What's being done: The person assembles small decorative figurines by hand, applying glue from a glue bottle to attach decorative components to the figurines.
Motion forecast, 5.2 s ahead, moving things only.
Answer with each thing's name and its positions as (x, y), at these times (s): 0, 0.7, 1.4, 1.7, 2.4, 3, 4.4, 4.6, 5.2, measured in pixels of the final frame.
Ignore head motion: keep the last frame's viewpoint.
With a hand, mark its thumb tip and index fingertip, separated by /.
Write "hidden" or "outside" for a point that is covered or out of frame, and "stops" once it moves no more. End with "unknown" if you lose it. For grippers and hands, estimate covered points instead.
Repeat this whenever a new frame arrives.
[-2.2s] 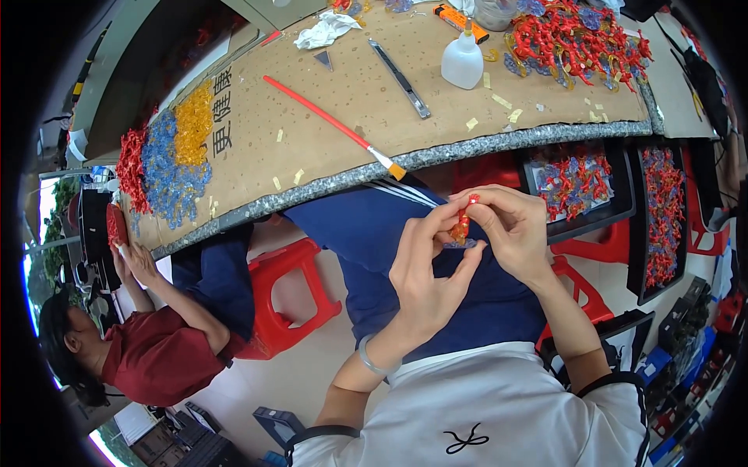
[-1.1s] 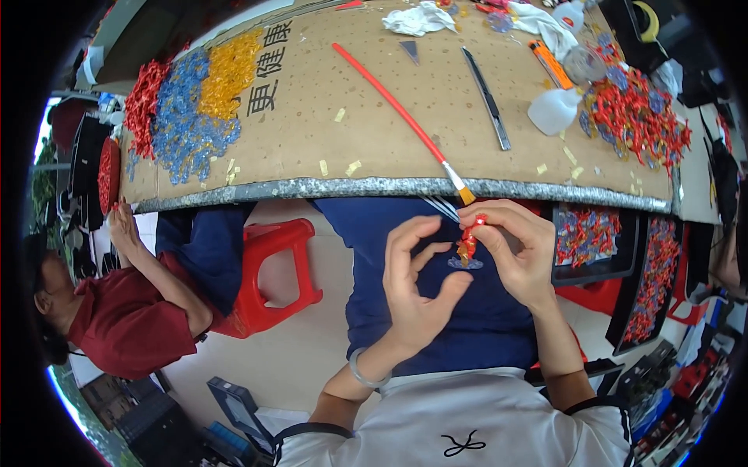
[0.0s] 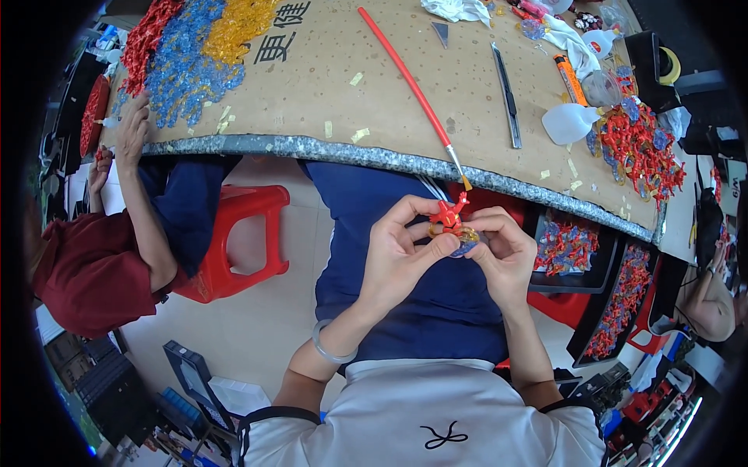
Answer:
red horse figurine with amber and blue base: (452, 225) (455, 234) (452, 237) (451, 229) (422, 198) (437, 203) (436, 221) stops
white plastic glue bottle: (568, 123) (568, 123) (568, 123) (568, 123) (568, 125) (537, 193) (512, 245) stops
left hand: (455, 240)/(444, 209) (441, 225)/(444, 212) (441, 221)/(447, 214) (439, 214)/(443, 209) (401, 194)/(420, 174) (423, 197)/(431, 180) (419, 207)/(443, 186) stops
right hand: (460, 249)/(465, 224) (467, 242)/(466, 223) (468, 239)/(464, 226) (464, 233)/(460, 217) (573, 145)/(589, 132) (529, 197)/(554, 161) (490, 258)/(513, 221) stops

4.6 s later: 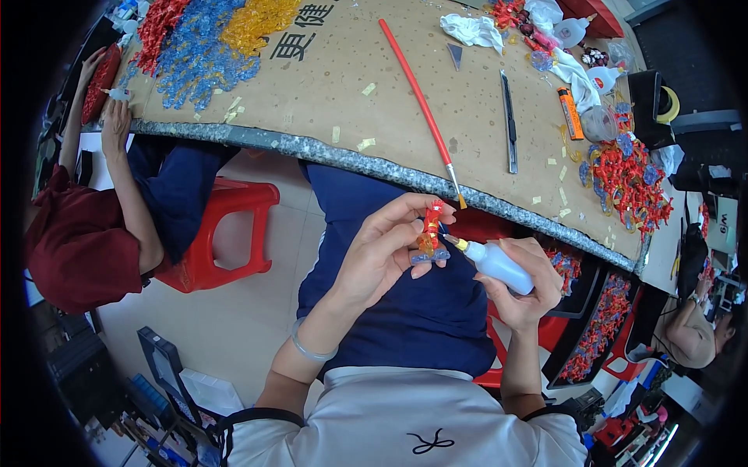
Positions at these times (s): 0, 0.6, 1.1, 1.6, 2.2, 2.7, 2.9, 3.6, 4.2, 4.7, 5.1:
red horse figurine with amber and blue base: (430, 236) (429, 236) (429, 235) (430, 236) (430, 235) (428, 230) (431, 227) (452, 279) (465, 257) stops
white plastic glue bottle: (501, 266) (502, 267) (504, 267) (507, 270) (507, 270) (548, 219) (559, 177) (558, 171) stops
left hand: (414, 222)/(440, 203) (414, 223)/(440, 202) (413, 224)/(441, 203) (415, 223)/(442, 203) (415, 222)/(442, 204) (415, 225)/(430, 193) (430, 242)/(445, 194) (439, 267)/(476, 226) (445, 246)/(450, 230) (436, 248)/(446, 237) (439, 242)/(448, 231)
right hand: (478, 273)/(503, 243) (479, 273)/(505, 243) (479, 274)/(504, 241) (483, 276)/(509, 245) (482, 275)/(508, 244) (533, 221)/(558, 190) (550, 178)/(568, 155) (464, 271)/(465, 254) (459, 268)/(476, 258) (455, 275)/(473, 272) (454, 269)/(471, 263)

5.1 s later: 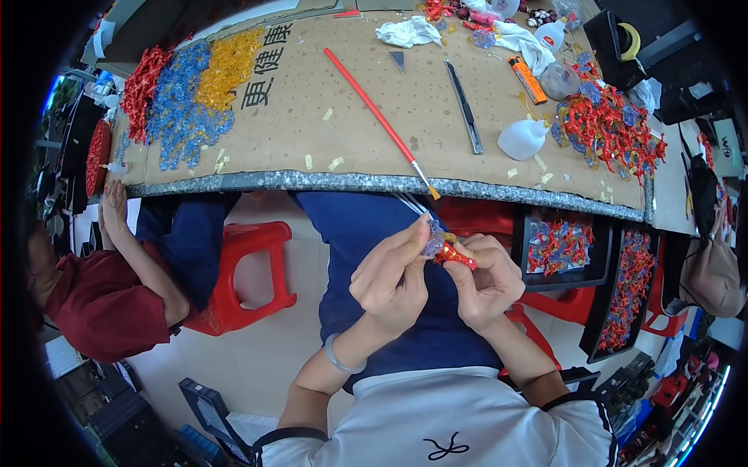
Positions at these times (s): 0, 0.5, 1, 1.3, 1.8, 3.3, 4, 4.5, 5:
red horse figurine with amber and blue base: (446, 250) (417, 147) (409, 146) stops
left hand: (421, 238)/(422, 225) (407, 149)/(394, 128) (394, 146)/(387, 130) stops
right hand: (442, 260)/(456, 251) (422, 152)/(428, 146) (417, 151)/(420, 148) (418, 152)/(422, 151) (421, 154)/(426, 156) (414, 154)/(423, 157) unknown

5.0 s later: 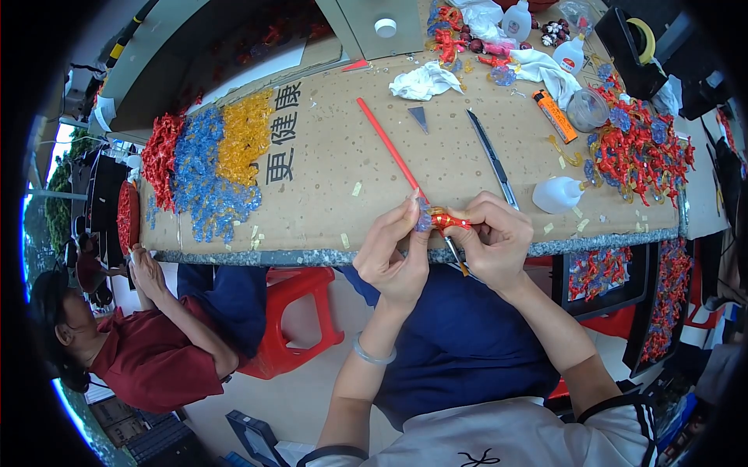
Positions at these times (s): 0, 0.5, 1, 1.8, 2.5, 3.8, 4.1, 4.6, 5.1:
red horse figurine with amber and blue base: (439, 218) (439, 218) (440, 219) (437, 221) (412, 216) (412, 217) (412, 217) (414, 214) (390, 201)
left hand: (427, 217)/(416, 203) (426, 217)/(415, 204) (428, 218)/(417, 204) (420, 217)/(413, 206) (392, 219)/(386, 205) (396, 220)/(388, 204) (397, 220)/(388, 205) (394, 217)/(387, 204) (372, 200)/(359, 187)
right hand: (447, 222)/(455, 219) (447, 222)/(453, 218) (449, 222)/(455, 219) (459, 222)/(458, 218) (443, 221)/(445, 221) (446, 221)/(447, 222) (445, 221)/(447, 222) (446, 220)/(448, 219) (429, 224)/(438, 221)

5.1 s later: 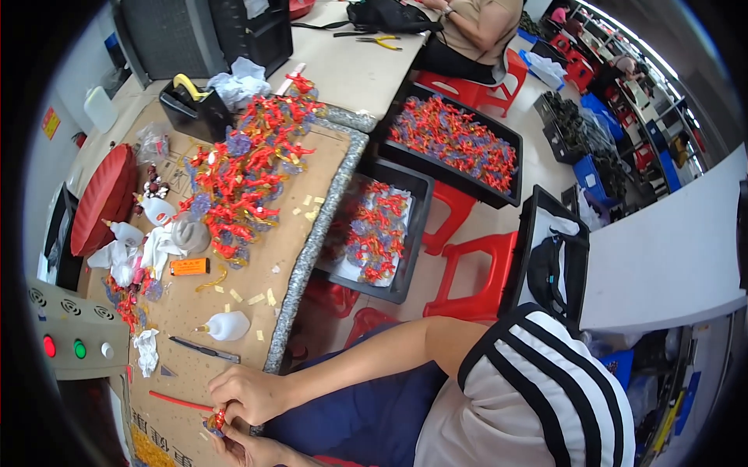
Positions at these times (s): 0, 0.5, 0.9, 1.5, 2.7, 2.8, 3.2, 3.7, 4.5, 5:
red horse figurine with amber and blue base: (216, 421) (212, 421) (212, 422) (213, 422) (211, 421) (213, 425) (213, 412) (215, 415) (235, 407) (231, 406)
left hand: (218, 425)/(207, 426) (216, 423)/(204, 425) (216, 423)/(205, 425) (216, 424)/(206, 427) (215, 424)/(204, 426) (215, 431)/(204, 434) (220, 413)/(209, 413) (221, 413)/(208, 416) (233, 414)/(221, 417) (229, 412)/(216, 414)

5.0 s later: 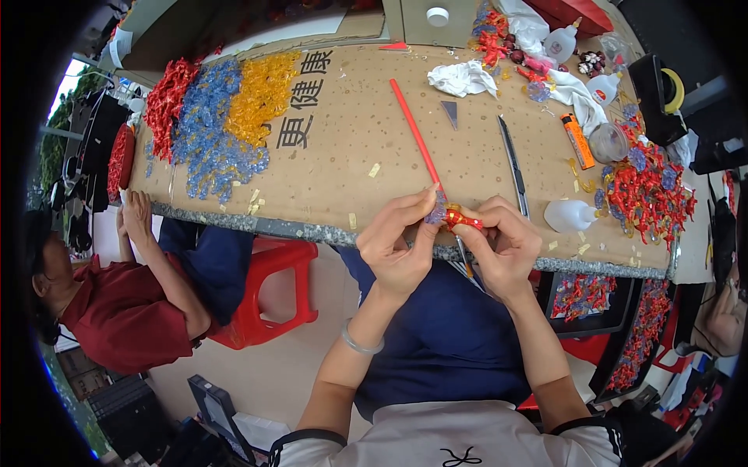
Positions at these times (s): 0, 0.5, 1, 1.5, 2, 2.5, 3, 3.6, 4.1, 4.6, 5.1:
red horse figurine with amber and blue base: (452, 216) (451, 217) (452, 216) (450, 217) (451, 218) (450, 218) (449, 218) (453, 210) (453, 269) (455, 314) (447, 300)
left hand: (438, 212)/(434, 197) (437, 214)/(432, 202) (438, 213)/(432, 199) (437, 214)/(431, 200) (438, 213)/(431, 200) (438, 213)/(430, 201) (437, 212)/(429, 200) (438, 217)/(431, 188) (437, 281)/(431, 231) (452, 334)/(457, 282) (440, 316)/(443, 285)

